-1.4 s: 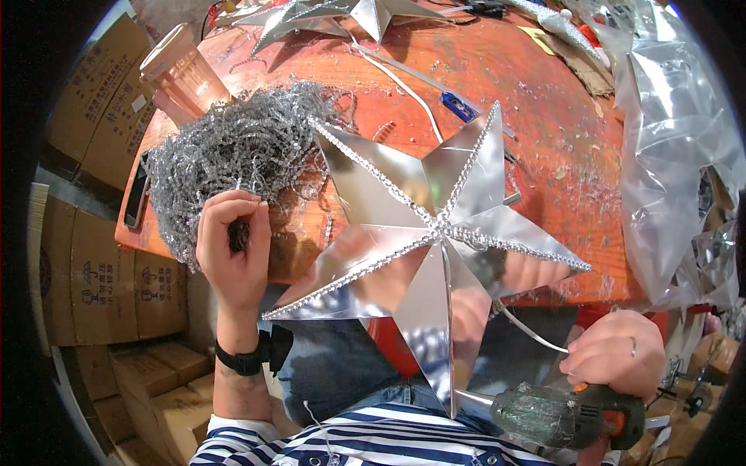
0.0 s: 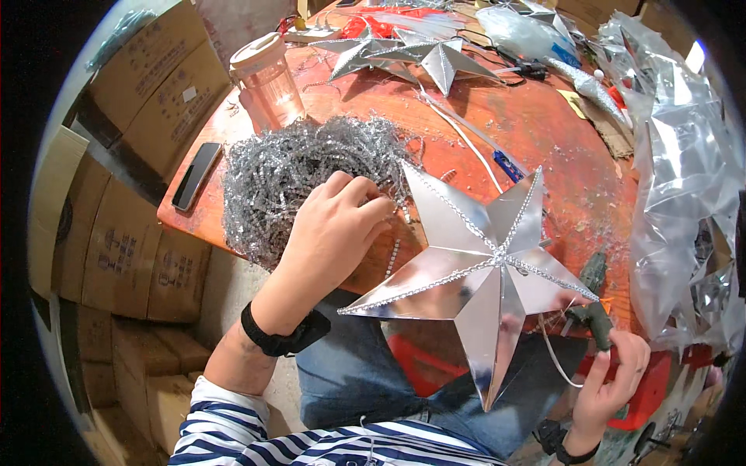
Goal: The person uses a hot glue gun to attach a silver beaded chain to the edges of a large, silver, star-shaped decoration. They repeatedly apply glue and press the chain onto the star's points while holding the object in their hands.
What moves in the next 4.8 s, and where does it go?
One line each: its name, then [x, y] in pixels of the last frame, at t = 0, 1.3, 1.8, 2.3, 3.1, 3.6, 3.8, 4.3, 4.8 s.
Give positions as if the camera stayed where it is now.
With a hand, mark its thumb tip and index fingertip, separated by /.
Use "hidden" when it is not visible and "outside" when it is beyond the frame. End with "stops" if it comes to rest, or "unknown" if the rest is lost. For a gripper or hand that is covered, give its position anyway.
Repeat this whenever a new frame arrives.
large silver star decoration: [499, 257] [499, 257] [499, 257] [499, 257] [522, 255] [542, 259] [544, 258] [524, 253] [501, 251]
silver beaded chain strand: hidden hidden [582, 398] [518, 355] [528, 355] [543, 357] [547, 359] [549, 341] [547, 329]
right hand: [604, 349]/[617, 332] [683, 400]/[693, 333] [640, 432]/[596, 449] [573, 389]/[553, 404] [575, 375]/[572, 368] [592, 363]/[582, 371] [589, 366]/[588, 369] [579, 381]/[581, 381] [551, 402]/[570, 380]

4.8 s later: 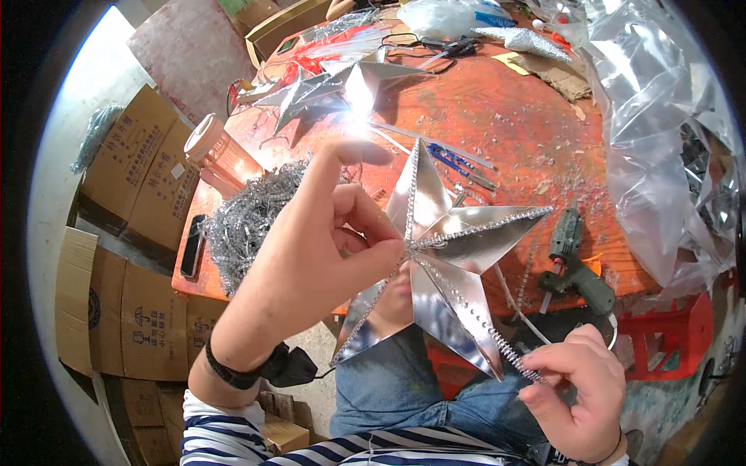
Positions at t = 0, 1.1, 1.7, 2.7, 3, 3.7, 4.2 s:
silver beaded chain strand: [476, 317] [467, 319] [465, 320] [460, 319] [457, 322] stops
left hand: [394, 253]/[381, 166] [405, 240]/[407, 168] [408, 246]/[413, 179] [410, 256]/[414, 194] stops
right hand: [511, 395]/[533, 367] [535, 392]/[533, 358] [529, 397]/[531, 362] [541, 381]/[535, 370] [522, 400]/[523, 396] [510, 404]/[515, 397] [505, 405]/[511, 395]

